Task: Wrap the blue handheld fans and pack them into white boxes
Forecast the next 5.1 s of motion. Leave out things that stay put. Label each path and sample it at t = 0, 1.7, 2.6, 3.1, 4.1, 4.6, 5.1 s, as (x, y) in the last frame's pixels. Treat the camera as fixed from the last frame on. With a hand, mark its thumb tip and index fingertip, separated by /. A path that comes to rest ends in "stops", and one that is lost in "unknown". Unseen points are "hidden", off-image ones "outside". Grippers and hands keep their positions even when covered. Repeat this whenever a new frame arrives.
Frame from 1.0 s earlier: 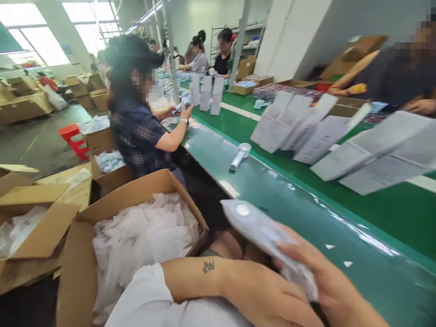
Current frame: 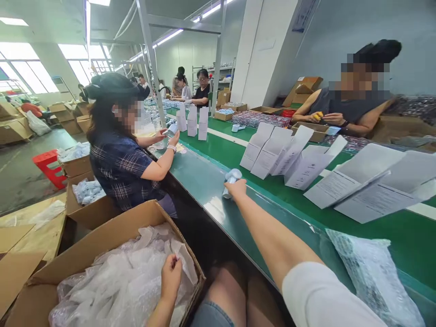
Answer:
light blue handheld fan: hidden (245, 283) (407, 200) outside outside outside (408, 139)
clear bubble wrap bag: (181, 257) (230, 264) (378, 206) outside outside outside (410, 137)
white product box: (385, 193) (385, 193) (385, 193) (386, 171) (384, 171) (383, 171) (366, 167)
left hand: (182, 255)/(181, 259) (237, 271)/(236, 265) outside outside outside (407, 159)/(420, 147) (375, 147)/(381, 146)

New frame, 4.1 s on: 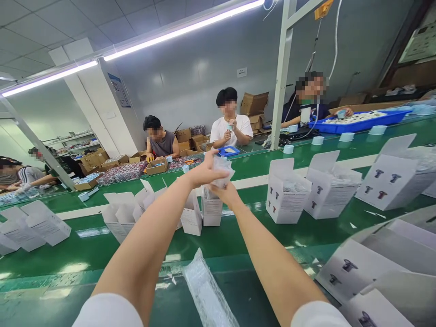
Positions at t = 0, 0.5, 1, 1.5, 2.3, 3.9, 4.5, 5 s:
light blue handheld fan: (208, 295) (208, 295) (208, 295) (208, 295) (186, 311) (169, 184) (179, 186) (185, 195)
clear bubble wrap bag: (208, 292) (208, 292) (208, 292) (208, 292) (184, 305) (167, 181) (177, 182) (183, 191)
light blue handheld fan: (218, 173) (217, 180) (198, 182) (193, 187) hidden hidden hidden hidden
clear bubble wrap bag: (219, 171) (221, 175) (203, 175) (201, 182) hidden (220, 188) stops
white product box: (213, 207) (212, 207) (206, 209) (206, 211) (202, 204) (229, 194) stops
white product box: (192, 214) (192, 214) (192, 214) (192, 214) (192, 214) (182, 209) (185, 210) (186, 211)
left hand: (222, 172)/(219, 155) (210, 203)/(207, 187) (190, 201)/(192, 196) (191, 202)/(194, 187) outside/(184, 325) (146, 179)/(144, 175) (155, 179)/(156, 173) (163, 196)/(164, 186)

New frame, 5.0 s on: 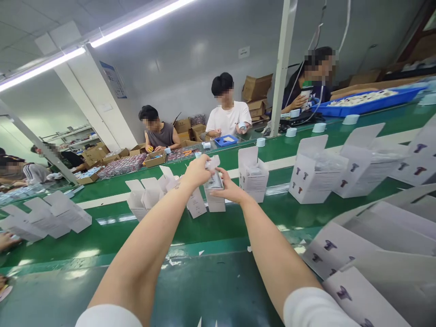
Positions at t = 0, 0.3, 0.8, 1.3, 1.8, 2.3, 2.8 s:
clear bubble wrap bag: (213, 174) (213, 183) (209, 184) (206, 185) (206, 185) hidden hidden
white product box: (215, 194) (212, 188) (209, 182) stops
white product box: (196, 202) (196, 202) (171, 204) (159, 209) (147, 207) (112, 226) (117, 219)
white product box: (170, 191) (170, 191) (170, 191) (170, 191) (170, 191) (149, 208) (135, 198)
white product box: (153, 194) (153, 194) (143, 211) (107, 216) (80, 223) (64, 236) (64, 236)
white product box: (137, 200) (137, 200) (124, 215) (83, 215) (55, 226) (45, 245) (45, 245)
left hand: (214, 174)/(212, 164) (217, 191)/(209, 188) (124, 201)/(123, 195) (85, 217)/(86, 212) (63, 215)/(59, 214) (96, 239)/(96, 224) (80, 226)/(85, 223)
right hand: (212, 193)/(215, 168) (207, 196)/(211, 169) (170, 188)/(168, 182) (155, 203)/(149, 189) (131, 208)/(138, 203) (99, 226)/(102, 223) (113, 223)/(103, 211)

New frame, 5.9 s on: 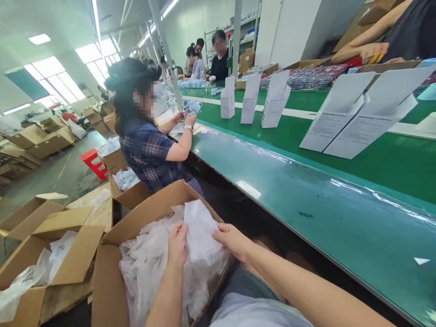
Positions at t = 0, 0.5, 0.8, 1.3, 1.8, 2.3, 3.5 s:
clear bubble wrap bag: (201, 232) (236, 233) (241, 223) (254, 234) (273, 225) (341, 273) (300, 221)
white product box: (371, 116) (371, 116) (371, 116) (371, 116) (371, 116) (371, 116) outside
white product box: (332, 114) (332, 114) (332, 114) (332, 114) (332, 114) (332, 114) (390, 110)
right hand: (212, 236)/(214, 239) (239, 237)/(233, 224) (269, 243)/(252, 228) (280, 253)/(267, 248) (308, 260)/(304, 230) (425, 215)/(355, 204) (416, 120)/(427, 98)

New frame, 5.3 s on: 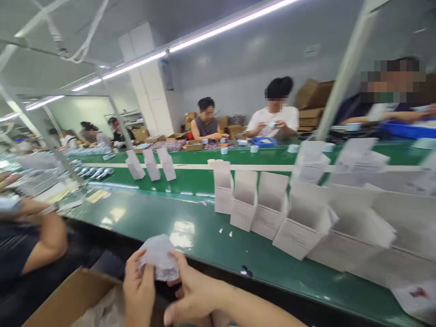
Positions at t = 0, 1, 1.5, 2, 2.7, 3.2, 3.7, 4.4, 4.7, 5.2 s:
light blue handheld fan: hidden hidden (147, 211) (153, 212) (166, 296) (170, 306) (171, 311) (146, 207) (153, 180) (176, 152)
clear bubble wrap bag: (159, 257) (80, 299) outside (119, 287) (150, 271) (132, 284) (144, 303) (149, 212) (153, 182) (177, 153)
white product box: (167, 164) (167, 164) (167, 164) (167, 164) (167, 164) (167, 164) (167, 164) (167, 164) (179, 164) (187, 174)
left hand: (149, 265)/(142, 252) outside (84, 326)/outside (113, 283)/(115, 284) (145, 274)/(151, 276) (146, 312)/(151, 296) (166, 298)/(174, 286) (153, 207)/(150, 205) (143, 172)/(145, 175) (168, 148)/(169, 149)
right hand: (167, 326)/(166, 256) outside (150, 218)/(157, 216) (150, 209)/(153, 206) (165, 290)/(156, 285) (163, 294)/(163, 287) (163, 301)/(168, 302) (147, 193)/(146, 192) (185, 156)/(190, 155) (189, 163)/(191, 166)

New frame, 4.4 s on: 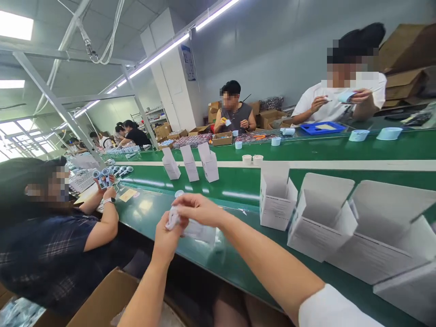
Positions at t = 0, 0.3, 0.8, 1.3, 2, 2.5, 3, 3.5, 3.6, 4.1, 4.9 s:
light blue handheld fan: (178, 221) (183, 184) (207, 150) (220, 152) hidden hidden hidden hidden hidden hidden hidden
clear bubble wrap bag: (181, 223) (183, 184) (207, 150) (219, 151) (227, 169) stops
light blue handheld fan: (179, 195) (179, 195) (179, 195) (179, 195) (179, 195) (180, 228) (174, 287) (187, 316) (187, 315) outside outside
white product box: (208, 163) (210, 164) (220, 178) (221, 177) (229, 176) stops
left hand: (186, 220)/(182, 215) (172, 175)/(173, 178) (197, 145)/(198, 145) (214, 145)/(215, 144) (183, 177)/(178, 176) (183, 242)/(185, 248) outside outside outside outside outside
right hand: (179, 204)/(177, 201) (217, 153)/(223, 152) (223, 162)/(225, 165) (225, 162)/(227, 166) (226, 164)/(230, 163) (171, 225)/(178, 219) (164, 281)/(161, 287) (176, 308)/(172, 313) (176, 304)/(171, 311) outside outside

